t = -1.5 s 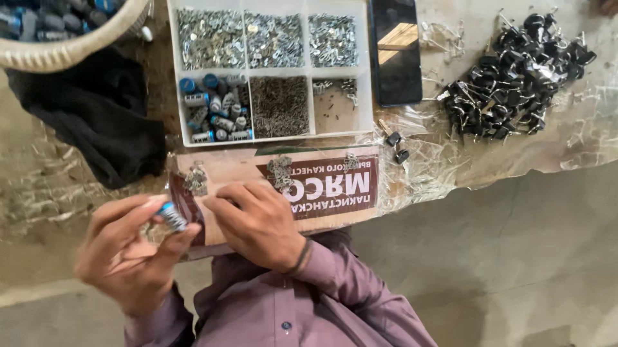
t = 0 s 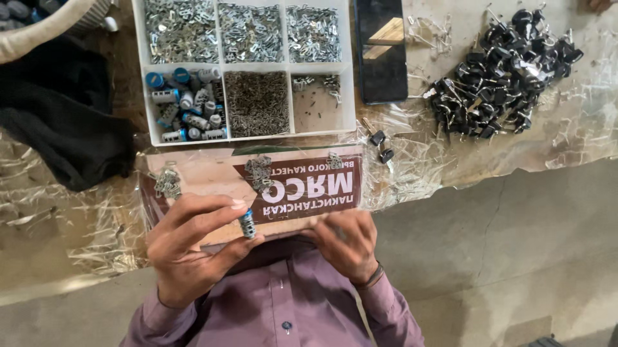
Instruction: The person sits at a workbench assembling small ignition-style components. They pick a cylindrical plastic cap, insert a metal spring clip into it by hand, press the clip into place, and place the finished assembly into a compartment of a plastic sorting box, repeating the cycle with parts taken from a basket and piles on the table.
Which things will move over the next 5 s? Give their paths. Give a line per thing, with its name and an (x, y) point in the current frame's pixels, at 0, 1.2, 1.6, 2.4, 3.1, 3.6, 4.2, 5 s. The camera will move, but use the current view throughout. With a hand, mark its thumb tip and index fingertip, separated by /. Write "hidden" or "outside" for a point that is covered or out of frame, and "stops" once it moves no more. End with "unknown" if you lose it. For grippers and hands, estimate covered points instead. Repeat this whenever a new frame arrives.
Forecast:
grey lock cylinder with blue cap: (247, 224) (282, 240) (272, 229) (275, 242) (272, 245) (103, 247) (202, 227) (239, 238)
left hand: (255, 236)/(239, 205) (277, 259)/(275, 222) (273, 249)/(265, 213) (275, 254)/(270, 226) (265, 257)/(264, 239) (129, 256)/(80, 234) (208, 239)/(186, 212) (241, 253)/(228, 225)
right hand: (308, 232)/(314, 217) (301, 256)/(296, 249) (300, 224)/(302, 224) (288, 237)/(291, 234) (290, 252)/(297, 239) (190, 252)/(182, 219) (253, 255)/(245, 253) (259, 233)/(258, 232)

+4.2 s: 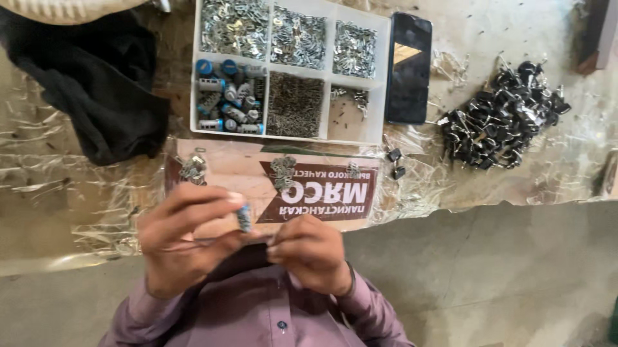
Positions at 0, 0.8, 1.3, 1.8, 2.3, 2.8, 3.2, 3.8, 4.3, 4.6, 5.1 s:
grey lock cylinder with blue cap: (244, 217) (281, 232) (268, 228) (275, 219) (307, 234) (297, 231) (304, 231) (307, 228) (310, 233) (209, 221) (161, 227)
left hand: (245, 229)/(234, 200) (276, 247)/(276, 217) (271, 245)/(266, 212) (275, 233)/(271, 200) (301, 253)/(304, 218) (296, 253)/(296, 215) (294, 247)/(295, 218) (301, 242)/(305, 211) (306, 250)/(311, 219) (218, 237)/(193, 207) (181, 240)/(143, 211)
right hand: (279, 251)/(275, 248) (292, 229)/(298, 228) (293, 214)/(304, 196) (295, 240)/(318, 203) (316, 248)/(323, 246) (314, 226)/(320, 217) (320, 243)/(328, 240) (313, 234)/(322, 231) (317, 238)/(321, 222) (246, 242)/(247, 220) (185, 222)/(191, 160)

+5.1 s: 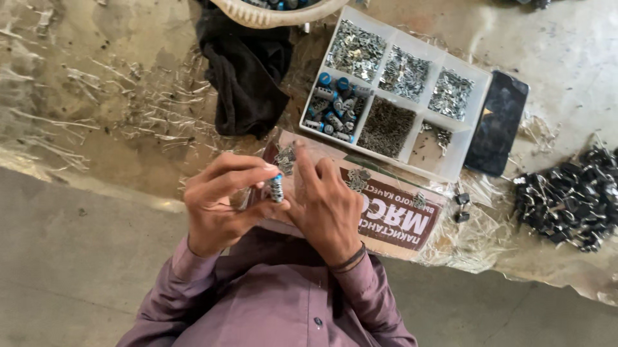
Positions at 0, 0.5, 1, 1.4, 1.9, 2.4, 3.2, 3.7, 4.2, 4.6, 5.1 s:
grey lock cylinder with blue cap: (276, 188) (291, 187) (306, 185) (295, 182) (263, 177) (270, 178) (262, 174) (283, 181) (341, 216) (361, 229) (373, 227)
left hand: (283, 204)/(271, 171) (290, 203)/(282, 170) (307, 199)/(303, 165) (298, 200)/(291, 163) (270, 194)/(254, 160) (274, 194)/(262, 159) (270, 188)/(255, 152) (288, 198)/(280, 163) (336, 233)/(338, 202) (354, 244)/(367, 213) (362, 238)/(380, 211)
right hand: (278, 195)/(301, 146) (285, 209)/(306, 155) (300, 240)/(329, 193) (279, 198)/(312, 142) (277, 211)/(311, 162) (273, 196)/(289, 146) (244, 222)/(269, 178) (314, 242)/(308, 229) (362, 236)/(360, 234) (374, 245)/(388, 240) (383, 244)/(389, 236)

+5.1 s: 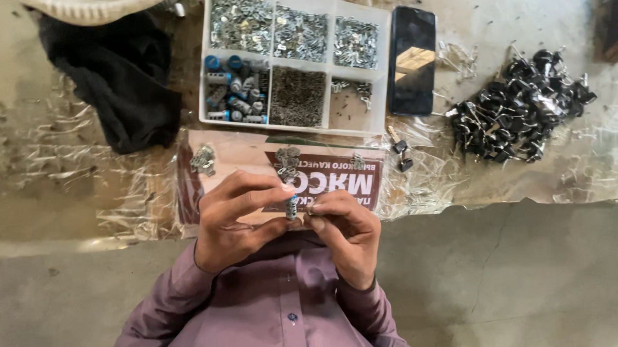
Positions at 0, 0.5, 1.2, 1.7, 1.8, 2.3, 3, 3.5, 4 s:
grey lock cylinder with blue cap: (292, 206) (307, 208) (304, 201) (320, 204) (310, 199) (309, 186) (317, 183) (315, 189) (317, 190)
pair of black-headed keys: (402, 154) (402, 154) (402, 154) (402, 154) (402, 154) (411, 161) (384, 205) (345, 193) (334, 187)
left hand: (287, 220)/(289, 188) (299, 225)/(299, 191) (301, 224)/(306, 190) (306, 219)/(324, 200) (298, 213)/(319, 192) (319, 195)/(326, 178) (311, 191)/(320, 173) (305, 196)/(309, 180) (299, 201)/(298, 184)
right hand: (314, 219)/(315, 209) (310, 217)/(314, 213) (321, 213)/(331, 202) (327, 212)/(334, 196) (346, 213)/(346, 200) (413, 154)/(423, 141) (384, 215)/(386, 191) (335, 202)/(341, 175) (318, 199)/(324, 176)

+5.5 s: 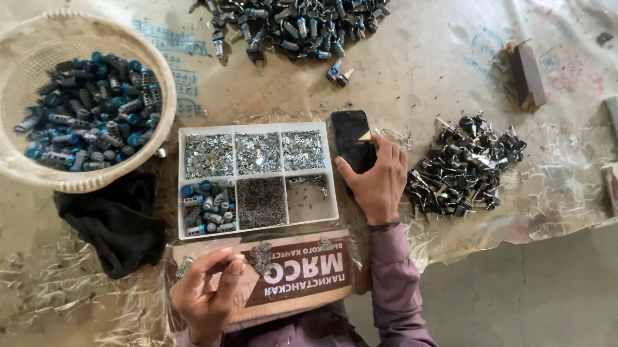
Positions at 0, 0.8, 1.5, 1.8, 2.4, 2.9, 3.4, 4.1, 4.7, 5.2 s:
pair of black-headed keys: hidden hidden hidden hidden hidden (452, 161) (398, 219) (384, 215) (382, 217) (380, 219)
grey lock cylinder with blue cap: hidden hidden hidden hidden hidden hidden hidden hidden (207, 261) (189, 246)
left hand: (237, 263)/(226, 249) (231, 254)/(221, 245) (230, 255)/(221, 246) (231, 260)/(221, 249) (233, 265)/(224, 253) (230, 268)/(219, 256) (222, 280)/(215, 267) (216, 233)/(218, 212) (218, 263)/(205, 254) (198, 253)/(181, 239)
right hand: (341, 160)/(373, 138) (342, 160)/(375, 141) (341, 161)/(375, 144) (340, 164)/(374, 140) (436, 154)/(449, 148) (440, 161)/(450, 156) (400, 235)/(400, 221) (378, 227)/(389, 217) (291, 279)/(300, 256) (258, 243)/(261, 226)

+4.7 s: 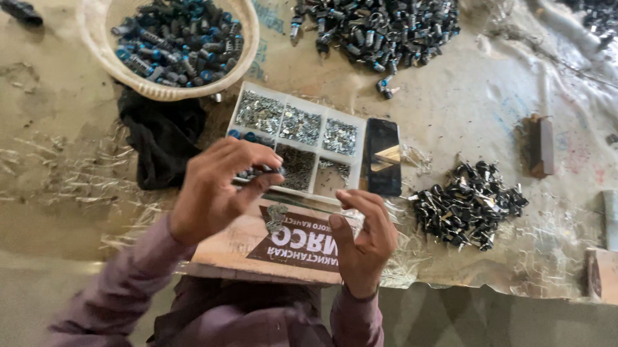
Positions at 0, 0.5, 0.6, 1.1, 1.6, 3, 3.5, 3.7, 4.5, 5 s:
grey lock cylinder with blue cap: (268, 171) (254, 156) (258, 166) (269, 188) (233, 169) (269, 138) (267, 135) (266, 137) (268, 144) (263, 135)
left hand: (275, 177)/(270, 163) (258, 165)/(250, 147) (258, 177)/(250, 158) (270, 203)/(258, 195) (243, 184)/(228, 156) (269, 150)/(271, 122) (267, 150)/(268, 122) (268, 149)/(267, 122) (269, 150)/(271, 127) (264, 147)/(264, 121)
right hand: (331, 210)/(344, 194) (300, 182)/(309, 168) (313, 186)/(321, 175) (298, 204)/(308, 194) (270, 175)/(277, 157) (285, 148)/(287, 144) (285, 140)/(287, 138) (285, 143)/(285, 142) (283, 148)/(283, 142) (284, 147)/(286, 136)

